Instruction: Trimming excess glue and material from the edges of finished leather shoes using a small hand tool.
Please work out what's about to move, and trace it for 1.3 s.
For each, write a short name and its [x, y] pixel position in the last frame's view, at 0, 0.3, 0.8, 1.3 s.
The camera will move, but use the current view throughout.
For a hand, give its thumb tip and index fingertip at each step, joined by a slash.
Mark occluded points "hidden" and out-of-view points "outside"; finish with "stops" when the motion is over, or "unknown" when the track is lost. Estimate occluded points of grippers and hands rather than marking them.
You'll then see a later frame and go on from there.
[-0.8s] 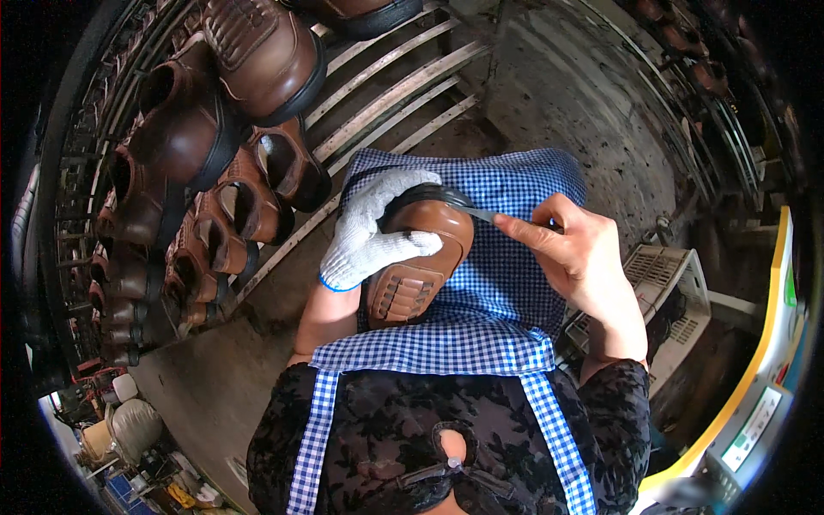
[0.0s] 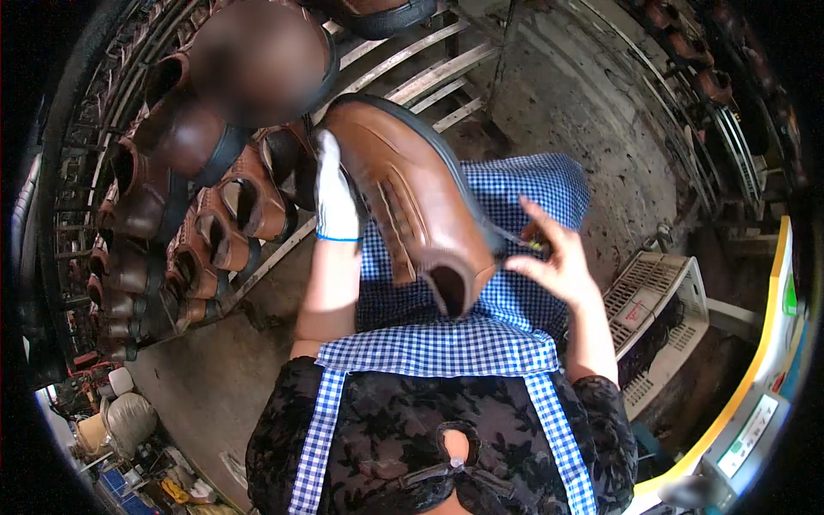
tan leather shoe with black sole: [412, 200] [431, 190] [451, 125] [450, 54]
small metal trimming knife: [525, 243] [526, 256] [543, 164] [492, 69]
left hand: [328, 138]/[359, 122] [333, 130]/[367, 115] [352, 130]/[364, 118] [310, 189]/[280, 168]
right hand: [509, 273]/[522, 207] [487, 276]/[514, 209] [503, 178]/[517, 148] [448, 84]/[480, 61]

